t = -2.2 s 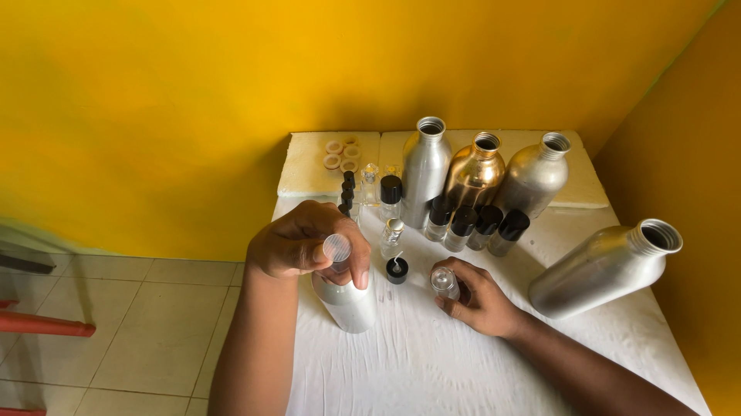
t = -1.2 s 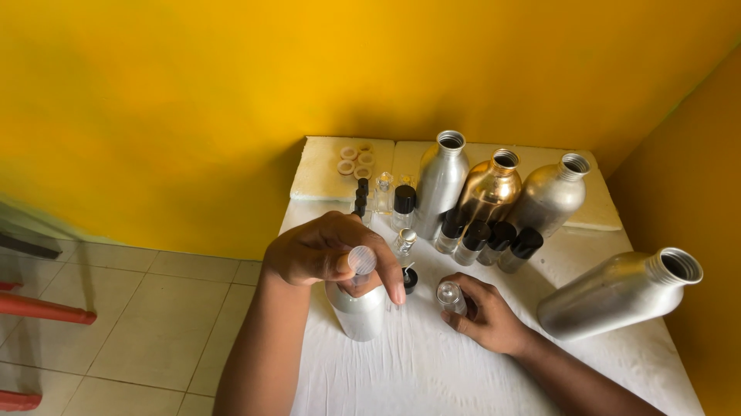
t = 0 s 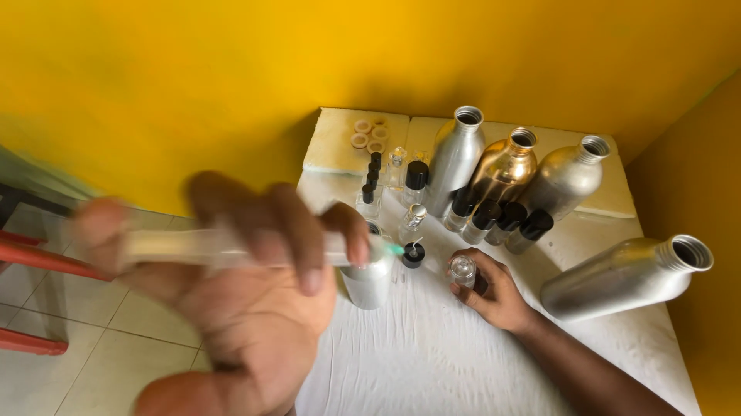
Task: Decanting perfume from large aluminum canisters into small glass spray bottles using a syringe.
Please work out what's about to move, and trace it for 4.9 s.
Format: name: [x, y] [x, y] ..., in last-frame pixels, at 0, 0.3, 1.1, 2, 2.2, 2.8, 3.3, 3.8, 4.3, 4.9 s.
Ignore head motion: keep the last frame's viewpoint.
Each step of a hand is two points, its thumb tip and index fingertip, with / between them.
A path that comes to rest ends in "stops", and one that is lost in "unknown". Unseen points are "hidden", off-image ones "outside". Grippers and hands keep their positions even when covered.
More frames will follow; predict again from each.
clear plastic syringe: [237, 247] [401, 251] [447, 250] [478, 270] [460, 260] [468, 254] [308, 261] [336, 192] [371, 187] [386, 209]
small clear glass bottle: [462, 273] [465, 277] [470, 283] [471, 295] [469, 290] [469, 292] [473, 284] [472, 276] [472, 274] [472, 263]
left hand: [155, 392]/[122, 201] [365, 235]/[426, 261] [448, 218]/[468, 263] [483, 244]/[508, 268] [469, 228]/[499, 251] [466, 214]/[494, 240] [297, 313]/[292, 235] [318, 184]/[312, 152] [375, 161]/[402, 167] [384, 208]/[405, 232]
right hand: [452, 291]/[451, 269] [453, 290]/[455, 271] [453, 294]/[457, 271] [460, 309]/[461, 286] [454, 304]/[461, 284] [455, 304]/[457, 277] [458, 297]/[463, 272] [457, 292]/[461, 264] [459, 290]/[461, 264] [459, 279]/[461, 258]

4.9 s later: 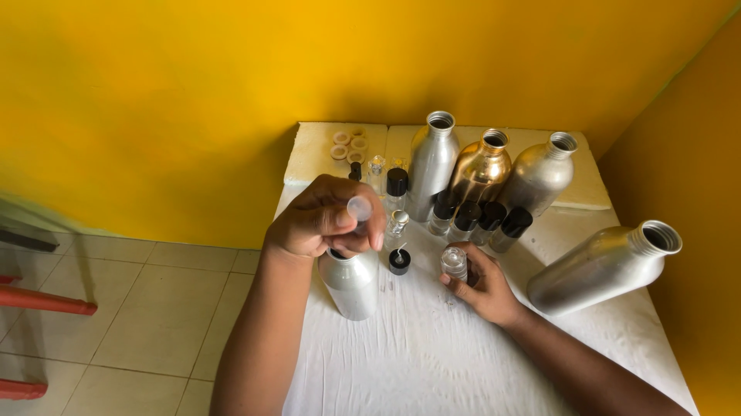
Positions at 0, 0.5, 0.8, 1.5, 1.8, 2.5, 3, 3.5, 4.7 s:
clear plastic syringe: [358, 216] [371, 230] [375, 224] [363, 218] [329, 210] [309, 197] [309, 197] [315, 192] [314, 237]
small clear glass bottle: [454, 265] [452, 264] [451, 264] [450, 266] [445, 270] [441, 271] stops
left hand: [355, 215]/[379, 237] [366, 236]/[390, 254] [376, 218]/[411, 225] [358, 218]/[384, 244] [318, 211]/[349, 237] [288, 188]/[317, 214] [277, 175]/[303, 183] [293, 173]/[327, 191] [294, 243]/[359, 237]
right hand: [443, 281]/[443, 260] [441, 281]/[443, 259] [438, 282]/[441, 261] [437, 283]/[440, 261] [435, 288]/[437, 266] [435, 289]/[434, 265] stops

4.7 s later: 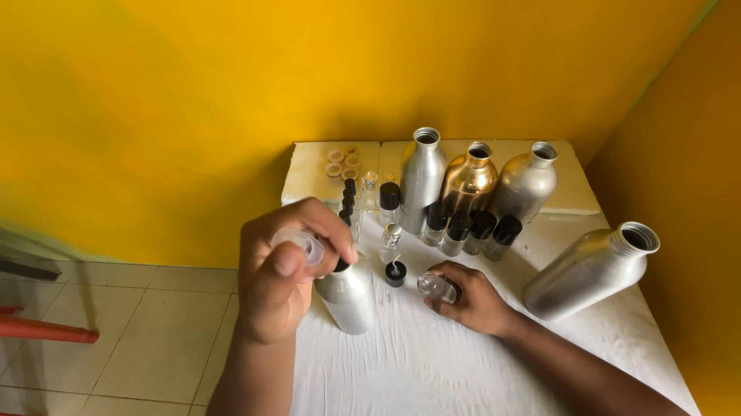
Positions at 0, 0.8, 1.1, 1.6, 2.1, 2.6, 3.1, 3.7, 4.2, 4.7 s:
clear plastic syringe: [306, 248] [361, 340] [410, 258] [419, 255] [449, 291] [421, 261] [416, 255] [418, 258] [413, 254] [273, 259]
small clear glass bottle: [435, 287] [459, 279] [450, 291] [450, 289] [451, 291] [452, 293] [450, 292] [451, 293] [452, 294] [453, 274]
left hand: [286, 254]/[348, 248] [411, 319]/[380, 349] [408, 225]/[398, 278] [417, 221]/[409, 274] [475, 300]/[452, 317] [414, 218]/[415, 284] [410, 212]/[414, 279] [423, 220]/[414, 281] [412, 216]/[411, 277] [269, 275]/[259, 237]
right hand: [432, 305]/[428, 279] [443, 292]/[446, 263] [436, 304]/[441, 279] [437, 302]/[440, 279] [445, 303]/[446, 287] [435, 304]/[441, 284] [436, 305]/[442, 284] [435, 305]/[440, 284] [436, 305]/[442, 284] [442, 289]/[443, 265]

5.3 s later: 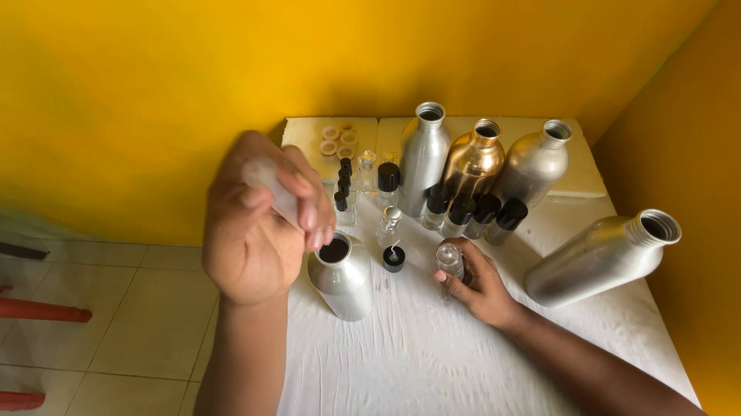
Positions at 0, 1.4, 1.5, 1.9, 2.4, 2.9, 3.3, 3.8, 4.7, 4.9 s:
clear plastic syringe: [284, 201] [337, 209] [334, 215] [317, 248] [324, 229] [330, 217] [359, 215] [358, 181] [338, 163] [340, 168]
smaller silver aluminum canister: [340, 278] [340, 278] [340, 278] [340, 278] [340, 278] [340, 278] [340, 278] [348, 273] [359, 241] [359, 243]
left hand: [260, 188]/[298, 196] [332, 202]/[351, 226] [330, 211]/[353, 238] [310, 255]/[326, 277] [314, 242]/[330, 260] [319, 224]/[340, 240] [355, 213]/[372, 231] [365, 167]/[386, 175] [331, 145]/[350, 134] [331, 148]/[357, 144]
right hand: [438, 276]/[440, 251] [435, 283]/[438, 261] [434, 284]/[438, 263] stops

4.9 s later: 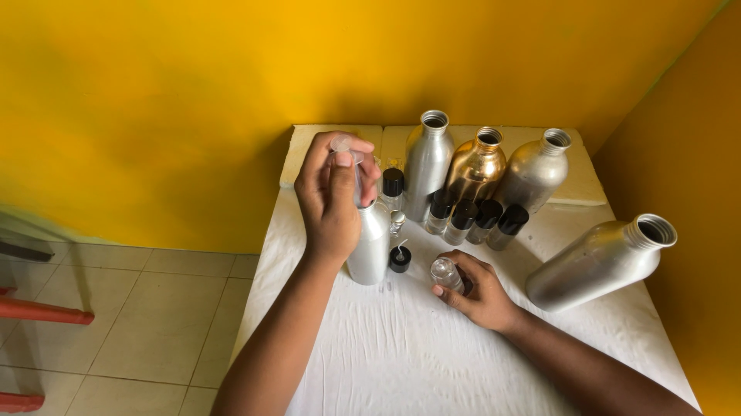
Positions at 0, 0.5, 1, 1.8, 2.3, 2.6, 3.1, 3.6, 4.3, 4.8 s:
clear plastic syringe: [350, 172] [346, 167] [347, 169] [323, 170] [315, 263] [397, 248] [422, 254] [422, 256] [422, 259] [428, 264]
left hand: [342, 152]/[366, 150] [337, 149]/[363, 138] [344, 155]/[369, 134] [302, 184]/[337, 130] [271, 253]/[350, 268] [372, 222]/[405, 262] [415, 229]/[430, 271] [472, 258]/[469, 295] [405, 235]/[465, 248] [428, 226]/[466, 251]

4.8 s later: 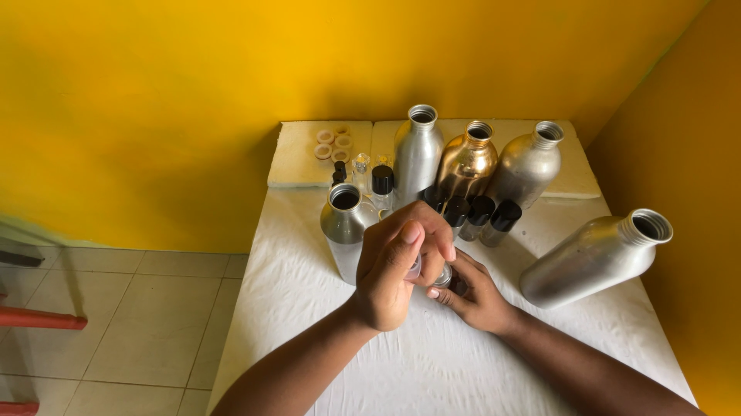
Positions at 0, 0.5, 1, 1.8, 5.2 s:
clear plastic syringe: [413, 265] [412, 261] [415, 260] [283, 166] [339, 161]
left hand: [412, 226]/[453, 250] [398, 230]/[452, 249] [403, 215]/[450, 244] [275, 159]/[253, 139] [350, 147]/[366, 155]
right hand: [429, 294]/[429, 268] [430, 296]/[429, 268] [429, 297]/[427, 270] [440, 298]/[426, 280] outside

